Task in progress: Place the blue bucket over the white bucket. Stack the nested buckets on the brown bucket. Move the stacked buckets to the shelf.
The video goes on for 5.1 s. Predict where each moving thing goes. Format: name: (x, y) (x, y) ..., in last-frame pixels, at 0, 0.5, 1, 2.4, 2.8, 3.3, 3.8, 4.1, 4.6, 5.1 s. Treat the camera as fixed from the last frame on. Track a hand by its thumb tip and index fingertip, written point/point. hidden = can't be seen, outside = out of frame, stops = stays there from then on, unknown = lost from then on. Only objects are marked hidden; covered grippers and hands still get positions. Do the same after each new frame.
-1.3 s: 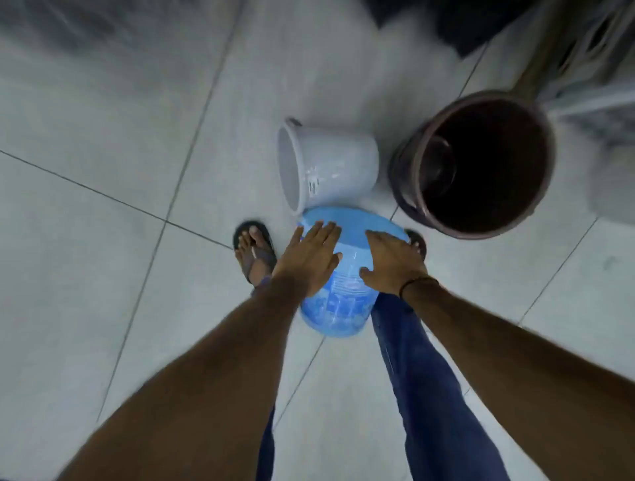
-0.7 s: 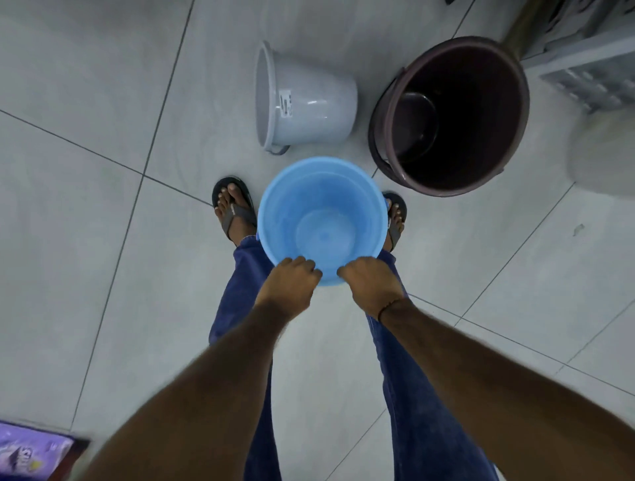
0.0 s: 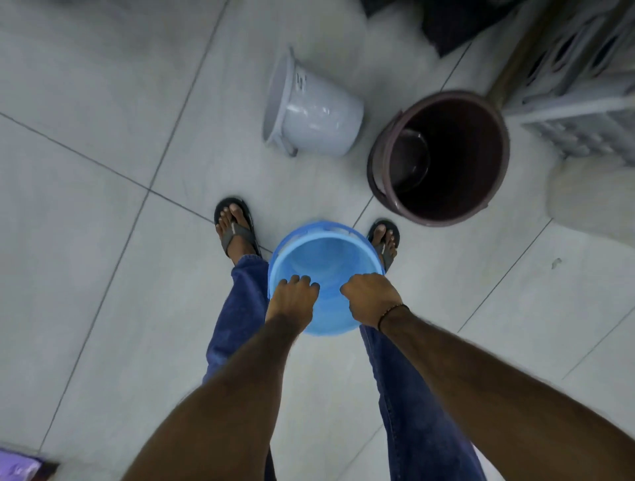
blue plastic bucket: (325, 276) (328, 283) (328, 283) (328, 283) (327, 285) (326, 287) (324, 283) (303, 275) (482, 210) (464, 182)
small white plastic bucket: (312, 107) (276, 95) (255, 86) (310, 148) (368, 380) (323, 310) (320, 305) (302, 371) hidden (623, 176)
left hand: (304, 293)/(309, 284) (278, 156)/(259, 140) (273, 165)/(285, 152) (230, 162)/(206, 147) (283, 308)/(267, 293) (290, 292)/(265, 285) (276, 290)/(266, 280) (228, 285)/(218, 268) (449, 206)/(419, 161) (439, 161)/(428, 138)
right hand: (357, 292)/(351, 289) (285, 139)/(269, 112) (307, 132)/(301, 138) (373, 183)/(373, 158) (398, 304)/(395, 276) (365, 284)/(386, 255) (369, 284)/(386, 259) (379, 291)/(383, 269) outside (556, 198)/(561, 183)

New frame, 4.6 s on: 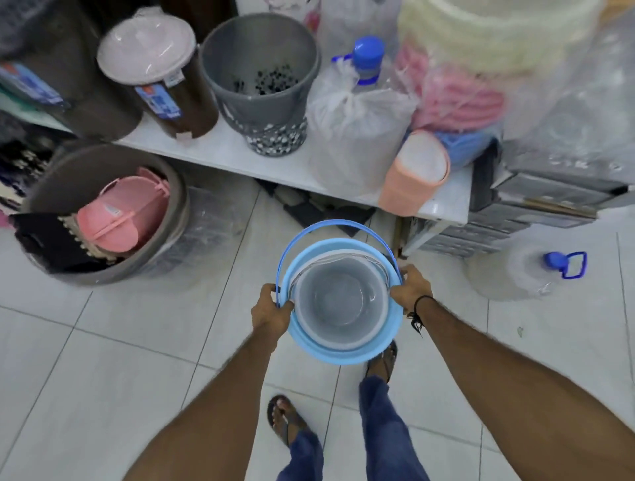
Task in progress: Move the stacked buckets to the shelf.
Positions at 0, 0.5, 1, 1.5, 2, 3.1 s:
blue plastic bucket: (340, 300) (375, 292) (367, 297) (323, 296) (164, 154) (249, 18)
small white plastic bucket: (340, 300) (376, 287) (368, 293) (322, 291) (151, 149) (244, 1)
dark brown plastic bucket: hidden hidden hidden (323, 335) (178, 227) (256, 80)
left hand: (297, 299)/(288, 290) (343, 287)/(335, 279) (339, 292)/(331, 280) (288, 297)/(275, 293) (66, 136)/(55, 160) (186, 2)/(180, 10)
right hand: (397, 289)/(398, 277) (415, 286)/(415, 278) (400, 294)/(404, 290) (359, 278)/(363, 272) (213, 104)/(242, 124) outside

